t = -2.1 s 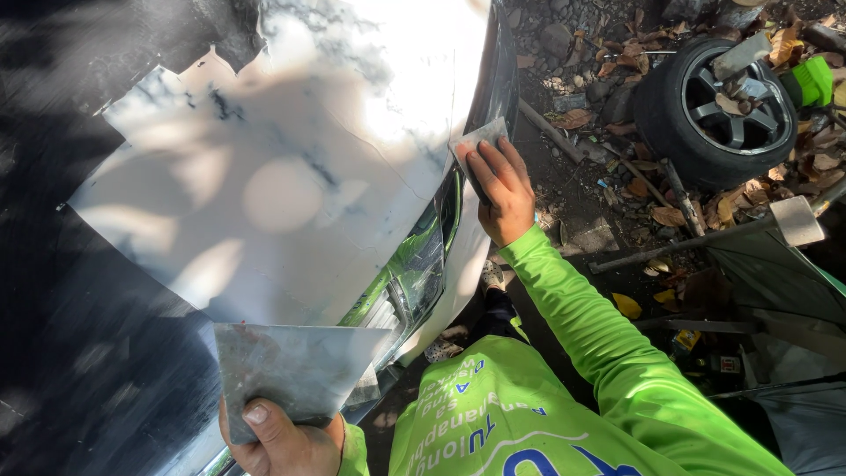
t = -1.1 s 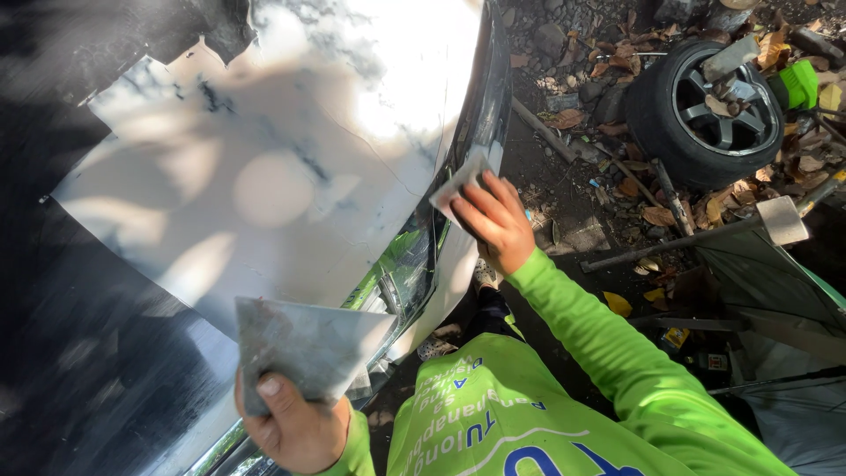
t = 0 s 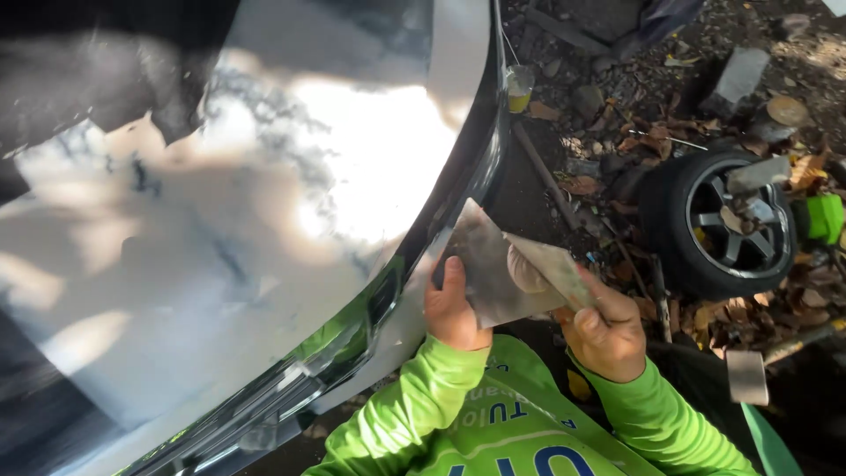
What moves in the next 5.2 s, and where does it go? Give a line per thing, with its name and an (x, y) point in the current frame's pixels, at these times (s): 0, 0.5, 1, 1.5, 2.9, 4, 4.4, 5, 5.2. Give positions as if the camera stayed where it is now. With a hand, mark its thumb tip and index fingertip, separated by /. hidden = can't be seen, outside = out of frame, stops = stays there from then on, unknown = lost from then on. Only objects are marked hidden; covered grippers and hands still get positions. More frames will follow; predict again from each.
large metal putty scraper: (489, 268) (391, 268) (457, 302) (467, 310) (347, 453) (477, 378) (546, 358) (513, 343) (525, 367)
small metal putty spreader: (549, 270) (528, 66) (509, 63) (492, 60) (424, 427) (510, 378) (576, 325) (594, 362) (595, 372)
left hand: (454, 262)/(462, 244) (356, 272)/(360, 242) (415, 298)/(424, 281) (434, 297)/(434, 272) outside/(311, 422) (448, 384)/(452, 350) (526, 370)/(510, 351) (518, 365)/(502, 341) (496, 385)/(483, 351)
right hand: (587, 315)/(574, 264) (559, 75)/(548, 47) outside (502, 76)/(496, 48) (476, 434)/(434, 427) (538, 388)/(512, 395) (603, 360)/(581, 343) (634, 389)/(616, 389) (623, 386)/(597, 379)

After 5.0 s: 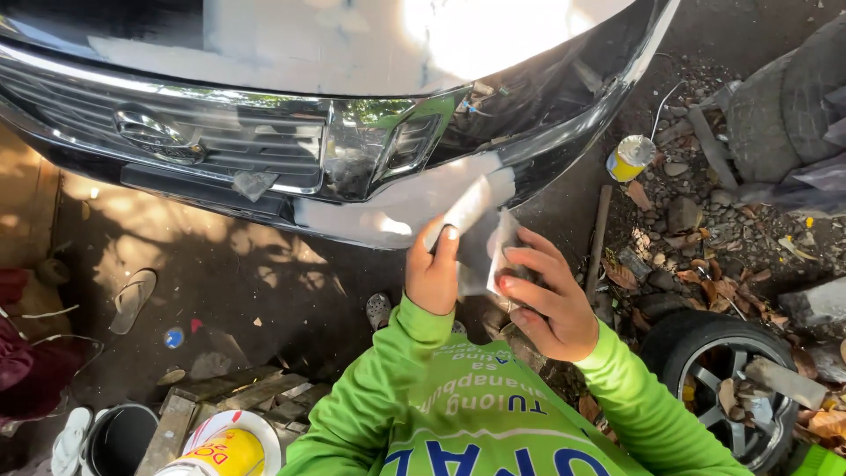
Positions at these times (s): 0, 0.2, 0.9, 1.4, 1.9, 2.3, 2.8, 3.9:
large metal putty scraper: (459, 218) (451, 244) (464, 234) (481, 241) (480, 208) (361, 127) (397, 184) (493, 243)
small metal putty spreader: (502, 254) (497, 266) (514, 251) (530, 212) (491, 243) (597, 291) (532, 316) (572, 183)
left hand: (447, 233)/(452, 213) (420, 231)/(432, 210) (435, 223)/(439, 209) (462, 241)/(465, 217) (449, 211)/(453, 186) (328, 121)/(327, 104) (381, 154)/(389, 149) (490, 229)/(484, 231)
right hand: (514, 305)/(500, 278) (508, 298)/(494, 266) (543, 272)/(527, 232) (522, 262)/(522, 223) (504, 288)/(492, 257) (624, 321)/(627, 267) (548, 337)/(552, 303) (565, 189)/(577, 185)

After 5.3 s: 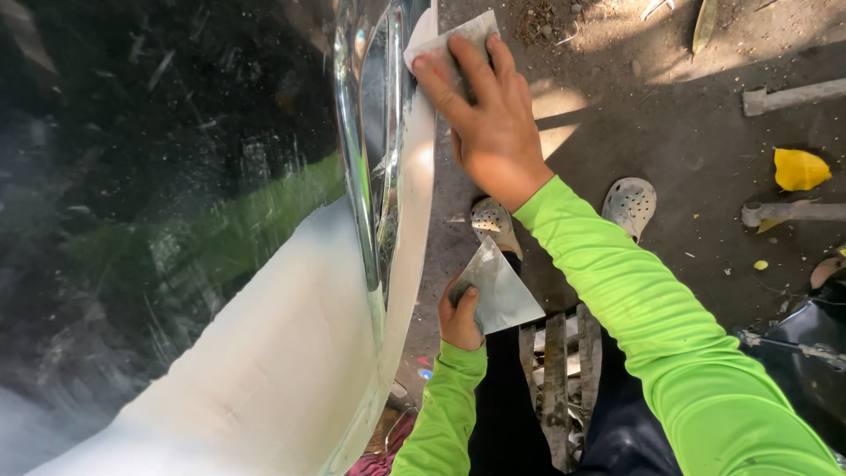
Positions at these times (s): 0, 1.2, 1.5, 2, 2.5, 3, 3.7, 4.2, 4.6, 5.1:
large metal putty scraper: (496, 291) (464, 329) (475, 321) (508, 333) (697, 357) (363, 449) (379, 336) (379, 333) (357, 356) (347, 416)
small metal putty spreader: (453, 50) (509, 325) (513, 211) (554, 213) outside (323, 469) (214, 440) (233, 413) (306, 388) (353, 445)
left hand: (471, 290)/(471, 271) (424, 322)/(433, 285) (436, 321)/(437, 297) (471, 333)/(472, 308) (612, 320)/(627, 288) (353, 457)/(351, 426) (359, 340)/(357, 322) (358, 340)/(358, 320) (340, 366)/(335, 346) (333, 424)/(321, 407)
right hand: (467, 117)/(423, 63) (544, 364)/(514, 327) (522, 253)/(499, 210) (567, 229)/(560, 188) outside outside/(320, 470) (259, 429)/(218, 445) (280, 405)/(241, 418) (329, 388)/(298, 393) (391, 453)/(353, 449)

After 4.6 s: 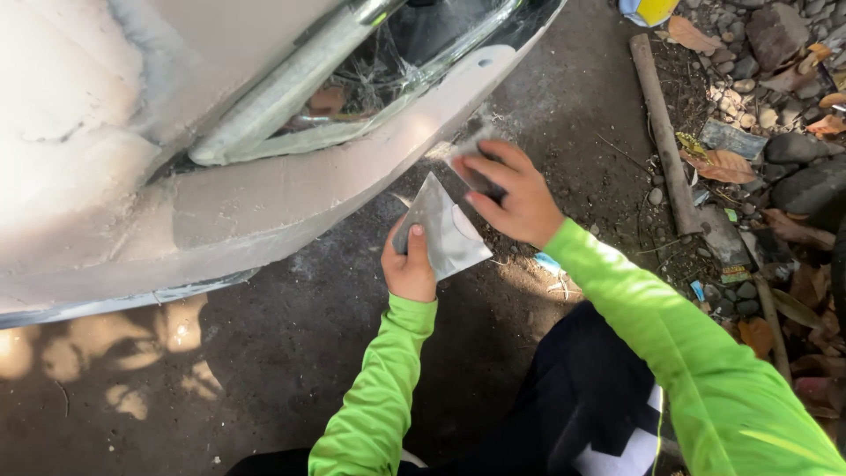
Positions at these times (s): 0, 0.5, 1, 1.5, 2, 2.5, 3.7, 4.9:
large metal putty scraper: (443, 230) (482, 223) (458, 222) (464, 222) (458, 226) (417, 239) (399, 252) (425, 239)
small metal putty spreader: (476, 161) (558, 199) (597, 126) (557, 136) (582, 58) (549, 86) (522, 87) (562, 59)
left hand: (420, 227)/(417, 213) (442, 231)/(439, 207) (443, 246)/(430, 216) (444, 243)/(431, 215) (438, 248)/(427, 218) (398, 259)/(384, 228) (377, 278)/(356, 249) (400, 267)/(375, 237)
right hand: (473, 192)/(474, 154) (554, 257)/(536, 214) (598, 158)/(601, 116) (551, 137)/(574, 101) (568, 77)/(589, 36) (520, 117)/(524, 67) (524, 143)/(510, 91) (553, 113)/(548, 58)

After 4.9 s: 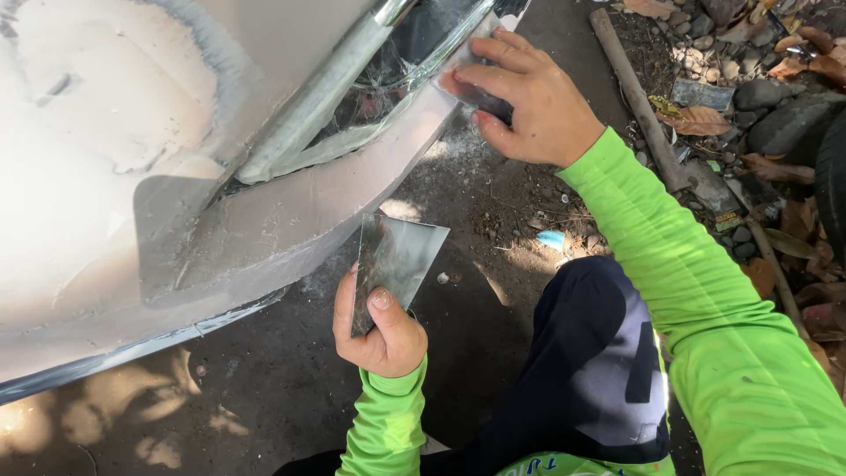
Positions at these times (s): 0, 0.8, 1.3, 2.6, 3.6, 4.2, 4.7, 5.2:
large metal putty scraper: (395, 264) (464, 240) (457, 240) (446, 246) (326, 325) (331, 312) (343, 303) (346, 300)
small metal putty spreader: (476, 73) (520, 237) (522, 29) (502, 195) (412, 164) (425, 150) (440, 150) (426, 128)
left hand: (379, 296)/(350, 274) (430, 240)/(429, 218) (422, 246)/(417, 219) (407, 265)/(400, 238) (318, 357)/(284, 345) (323, 345)/(293, 331) (332, 336)/(301, 323) (336, 332)/(305, 318)
right hand: (483, 120)/(463, 75) (549, 286)/(521, 256) (519, 76)/(510, 29) (518, 255)/(490, 223) (426, 210)/(399, 169) (445, 200)/(413, 165) (442, 196)/(426, 158) (439, 182)/(404, 143)

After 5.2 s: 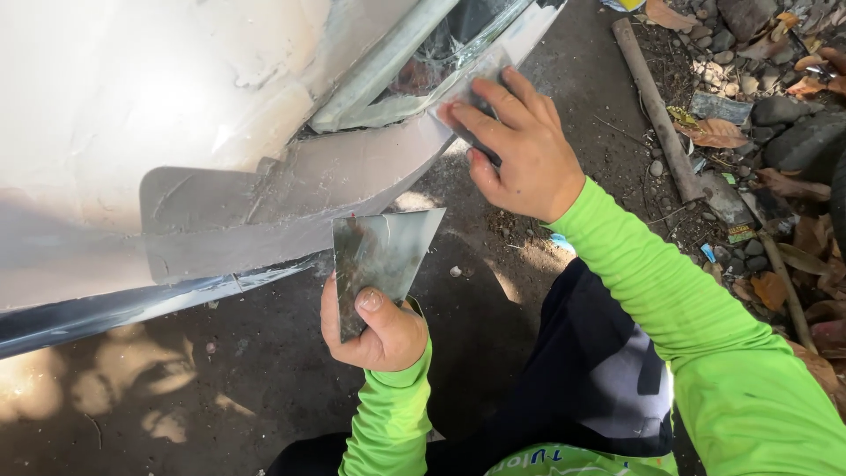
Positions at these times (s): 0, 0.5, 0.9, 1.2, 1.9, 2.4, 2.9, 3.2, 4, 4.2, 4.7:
large metal putty scraper: (381, 260) (386, 258) (392, 257) (402, 260) (474, 234) (503, 233) (445, 247) (454, 243) (329, 333) (338, 326) (329, 308)
small metal putty spreader: (476, 99) (475, 107) (515, 113) (506, 79) (525, 236) (521, 248) (528, 219) (495, 240) (433, 126) (444, 141) (454, 114)
left hand: (369, 291)/(337, 274) (374, 290)/(342, 273) (378, 290)/(349, 272) (388, 289)/(360, 269) (446, 238)/(446, 215) (492, 260)/(490, 232) (411, 256)/(409, 223) (444, 274)/(441, 245) (319, 379)/(292, 332) (324, 370)/(297, 324) (322, 342)/(305, 296)
right hand: (479, 156)/(452, 111) (479, 165)/(457, 119) (515, 170)/(499, 130) (516, 137)/(494, 95) (562, 288)/(534, 257) (539, 298)/(509, 270) (552, 266)/(525, 232) (516, 286)/(479, 261) (420, 192)/(411, 146) (439, 206)/(423, 165) (444, 177)/(431, 135)

